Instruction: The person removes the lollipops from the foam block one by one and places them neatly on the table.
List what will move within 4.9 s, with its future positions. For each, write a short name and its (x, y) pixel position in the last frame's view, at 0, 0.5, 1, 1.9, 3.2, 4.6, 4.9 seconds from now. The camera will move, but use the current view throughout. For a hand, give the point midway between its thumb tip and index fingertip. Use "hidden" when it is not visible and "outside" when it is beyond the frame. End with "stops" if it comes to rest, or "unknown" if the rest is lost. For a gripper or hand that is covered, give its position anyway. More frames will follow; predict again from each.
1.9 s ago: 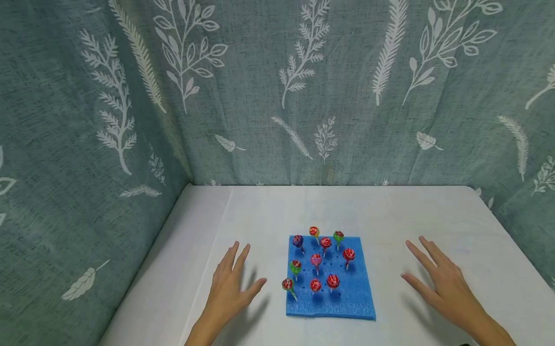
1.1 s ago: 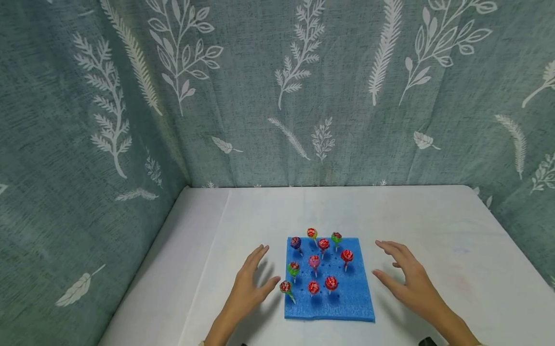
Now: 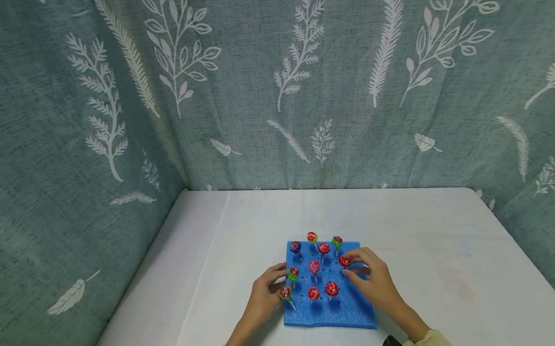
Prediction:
red lollipop: (344, 261) (344, 262) (352, 254) (368, 244) (370, 231) (361, 225) (361, 225)
right hand: (335, 262) (334, 262) (342, 255) (358, 243) (360, 228) (352, 221) (352, 222)

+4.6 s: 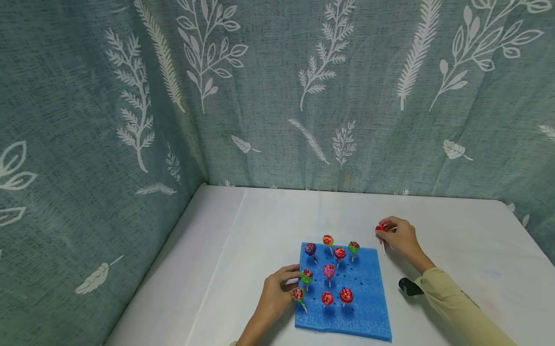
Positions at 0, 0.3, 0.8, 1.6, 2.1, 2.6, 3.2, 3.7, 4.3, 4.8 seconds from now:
right hand: (370, 227) (370, 227) (371, 226) (372, 224) (369, 228) (363, 234) (354, 240) (346, 244) (341, 247) (342, 248)

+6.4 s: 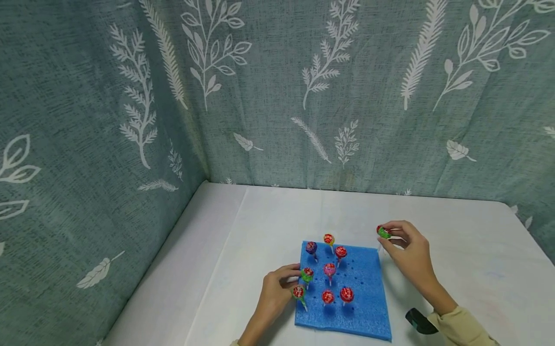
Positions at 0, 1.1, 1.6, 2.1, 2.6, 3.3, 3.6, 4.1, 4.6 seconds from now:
green lollipop: (383, 234) (399, 226) (399, 224) (398, 225) (396, 226) (393, 229) stops
right hand: (373, 232) (386, 223) (387, 220) (386, 221) (385, 223) (383, 227) stops

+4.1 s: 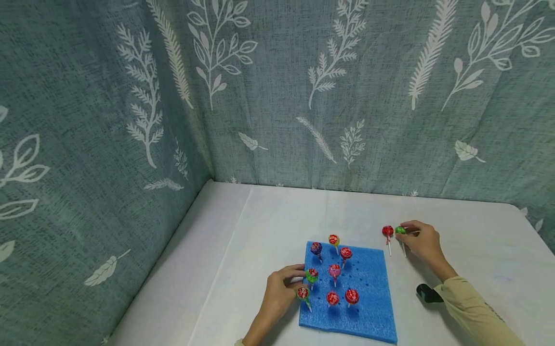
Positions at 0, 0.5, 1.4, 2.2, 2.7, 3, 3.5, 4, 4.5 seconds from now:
right hand: (390, 230) (392, 229) (395, 227) (381, 236) (369, 240) (361, 243) (348, 249) (337, 252) (334, 254)

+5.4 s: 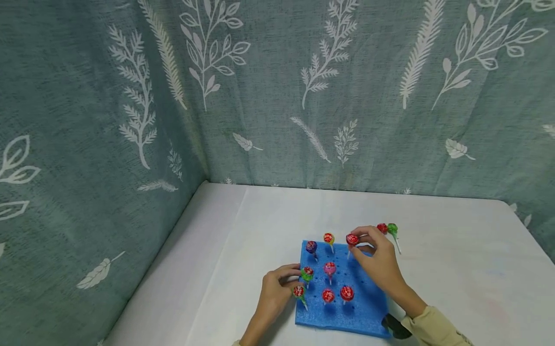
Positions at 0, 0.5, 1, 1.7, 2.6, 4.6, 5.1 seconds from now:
red lollipop: (352, 241) (369, 237) (383, 235) (395, 233) (404, 233) stops
right hand: (343, 240) (358, 236) (373, 233) (384, 231) (394, 230) stops

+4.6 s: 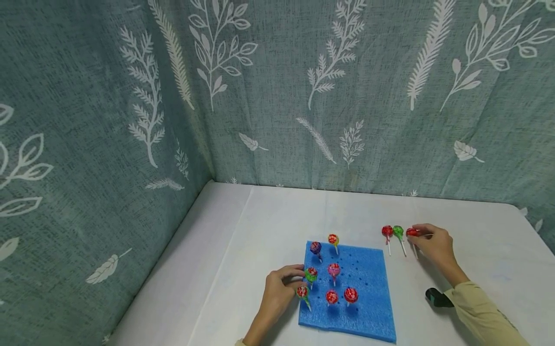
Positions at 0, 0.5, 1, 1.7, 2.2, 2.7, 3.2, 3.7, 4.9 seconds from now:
right hand: (403, 232) (403, 230) (405, 230) (402, 228) (387, 231) (371, 232) (353, 231) (340, 233) (324, 242)

